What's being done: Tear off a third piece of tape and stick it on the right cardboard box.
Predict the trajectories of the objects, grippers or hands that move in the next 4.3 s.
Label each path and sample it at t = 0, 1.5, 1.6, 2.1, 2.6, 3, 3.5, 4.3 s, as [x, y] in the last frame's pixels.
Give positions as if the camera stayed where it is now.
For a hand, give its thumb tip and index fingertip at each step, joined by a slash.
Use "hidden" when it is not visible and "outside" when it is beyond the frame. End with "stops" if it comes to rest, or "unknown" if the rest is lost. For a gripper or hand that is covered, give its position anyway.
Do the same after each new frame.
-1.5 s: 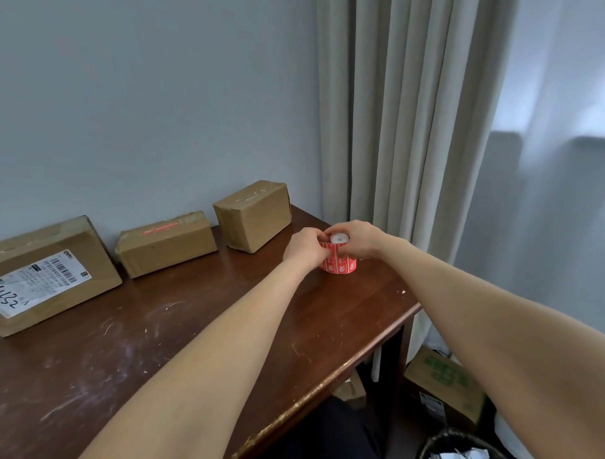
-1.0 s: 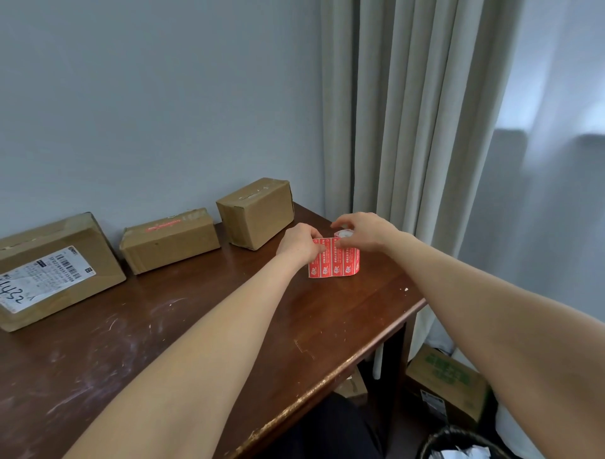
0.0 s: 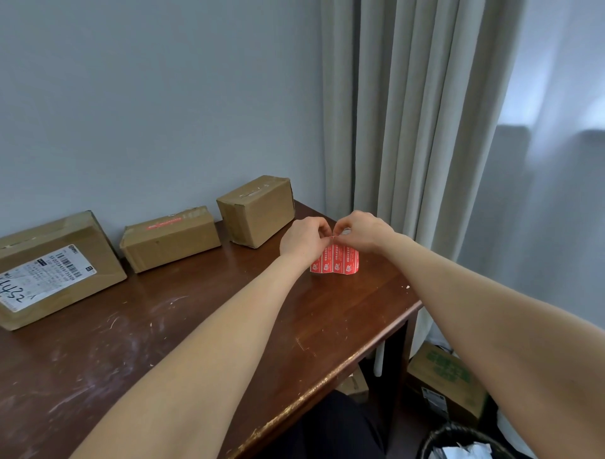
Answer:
left hand: [331, 233]/[328, 233] [332, 230]/[328, 236] [333, 231]/[328, 235] [331, 237]/[327, 235] [330, 240]/[327, 234] [332, 244]/[325, 239] [327, 240]/[322, 236] [331, 252]/[316, 247]
right hand: [331, 235]/[332, 236] [332, 230]/[328, 236] [332, 230]/[329, 235] [332, 239]/[332, 241] [332, 235]/[331, 239] [330, 243]/[332, 239] [331, 243]/[331, 237] [330, 250]/[332, 236]

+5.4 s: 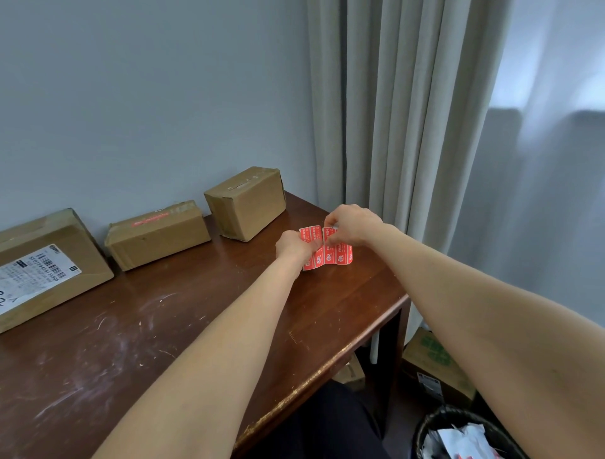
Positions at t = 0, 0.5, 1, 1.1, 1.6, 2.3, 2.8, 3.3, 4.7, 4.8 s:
roll of red label tape: [337, 251] [339, 251] [342, 249] [343, 249] [343, 251] [319, 251] stops
backing paper piece with red label: [311, 246] [312, 244] [305, 251] [296, 249] [295, 240] [274, 248] [244, 253] [249, 245] [246, 252] [247, 252]
left hand: [321, 238]/[303, 237] [321, 244]/[306, 241] [312, 250]/[293, 246] [305, 250]/[287, 246] [304, 241]/[291, 239] [278, 256]/[268, 243] [237, 254]/[230, 245] [232, 252]/[231, 249] [240, 248]/[240, 246] [239, 248]/[240, 245]
right hand: [322, 241]/[323, 226] [322, 242]/[323, 226] [325, 241]/[326, 226] [327, 241]/[327, 225] [325, 248]/[330, 220] [272, 237]/[284, 206] [255, 248]/[256, 246] [261, 244]/[263, 244] [239, 240]/[240, 240] [239, 239]/[241, 240]

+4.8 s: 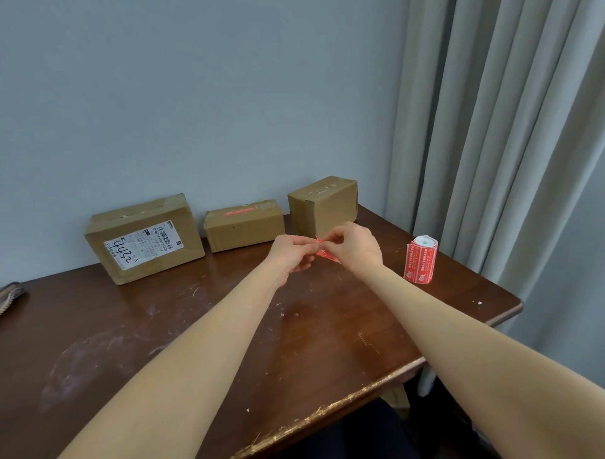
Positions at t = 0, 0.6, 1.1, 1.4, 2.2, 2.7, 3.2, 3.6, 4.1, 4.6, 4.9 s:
backing paper piece with red label: [326, 253] [335, 257] [333, 251] [331, 248] [319, 251] [390, 290] [395, 303] stops
red tape sticker: hidden hidden [330, 238] [341, 232] [357, 217] [364, 214] [359, 199] [348, 172] [337, 170] [345, 166] [339, 169]
left hand: [321, 247]/[320, 245] [324, 249]/[326, 246] [326, 241]/[326, 243] [318, 243]/[317, 243] [305, 255]/[300, 253] [372, 287]/[367, 289] [343, 236]/[339, 239] [303, 196]/[281, 197] [307, 194]/[293, 199] [317, 193]/[293, 199] [303, 195]/[292, 199]
right hand: [322, 240]/[322, 241] [331, 238]/[329, 242] [337, 232]/[334, 238] [353, 225]/[347, 231] [378, 205]/[372, 209] [385, 204]/[377, 207] [378, 195]/[373, 199] [363, 173]/[362, 180] [347, 164]/[355, 177] [356, 165]/[364, 175] [351, 166]/[358, 177]

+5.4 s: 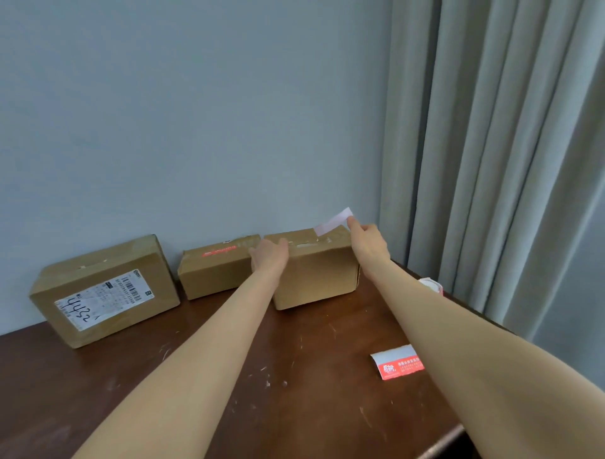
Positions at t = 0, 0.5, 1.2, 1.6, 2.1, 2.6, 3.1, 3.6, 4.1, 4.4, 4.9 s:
red tape sticker: [333, 222] [334, 248] [336, 229] [322, 226] [313, 225] [308, 227] [295, 232] [303, 233] [304, 247] [305, 259] [304, 267]
plain brown cardboard box: [315, 268] [316, 296] stops
left hand: [278, 240]/[270, 245] [280, 267]/[256, 260] [311, 223]/[319, 229] [313, 217]/[320, 228] [293, 222]/[293, 222] [283, 223]/[284, 222] [269, 226]/[268, 231] [269, 220]/[263, 222] [280, 238]/[278, 244] [285, 250]/[274, 251] [284, 259]/[269, 265]
right hand: [353, 216]/[359, 227] [359, 241]/[365, 248] [343, 208]/[345, 209] [329, 227]/[329, 225] [337, 222]/[343, 224] [329, 222]/[334, 229] [313, 226]/[315, 234] [324, 226]/[324, 233] [321, 238]/[328, 243] [323, 253]/[334, 252] [325, 260]/[334, 259]

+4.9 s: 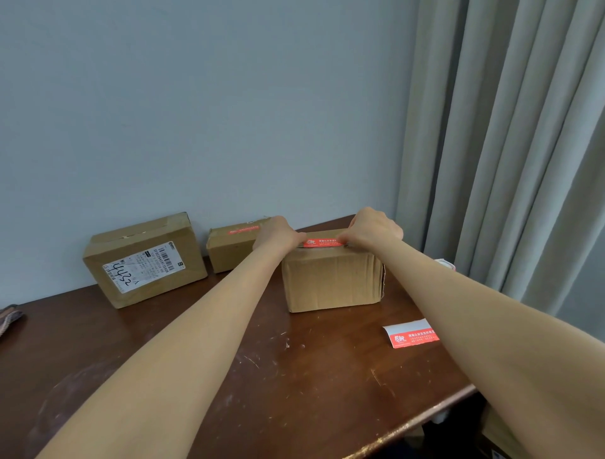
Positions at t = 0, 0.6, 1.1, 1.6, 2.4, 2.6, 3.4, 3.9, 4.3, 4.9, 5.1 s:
left hand: [305, 236]/[291, 240] [308, 242]/[294, 240] [308, 245]/[293, 245] [320, 235]/[276, 222] [295, 240]/[284, 235] [305, 240]/[286, 233] [310, 243]/[291, 225] [310, 244]/[292, 226] [304, 243]/[290, 227] [313, 244]/[291, 227] [309, 243]/[290, 227]
right hand: [344, 238]/[352, 237] [346, 239]/[352, 237] [339, 240]/[351, 236] [334, 234]/[365, 227] [352, 243]/[364, 238] [344, 231]/[365, 234] [349, 239]/[371, 224] stops

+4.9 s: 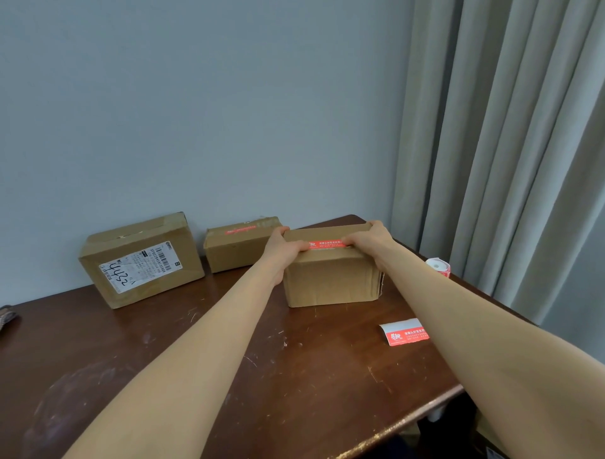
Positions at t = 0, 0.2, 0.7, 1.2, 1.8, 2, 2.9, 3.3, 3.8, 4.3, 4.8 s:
left hand: [310, 244]/[288, 227] [306, 243]/[286, 227] [302, 239]/[304, 236] [303, 241]/[304, 238] [315, 242]/[316, 238] [321, 249]/[318, 240] [318, 261]/[302, 238] [311, 256]/[306, 239] [321, 259]/[318, 236] [318, 263]/[305, 233] [316, 258]/[311, 233]
right hand: [343, 241]/[368, 224] [337, 241]/[370, 225] [350, 236]/[346, 235] [349, 237]/[344, 238] [336, 237]/[330, 237] [331, 244]/[325, 239] [339, 241]/[340, 240] [343, 240]/[344, 243] [326, 242]/[323, 238] [332, 243]/[342, 237] [329, 245]/[335, 241]

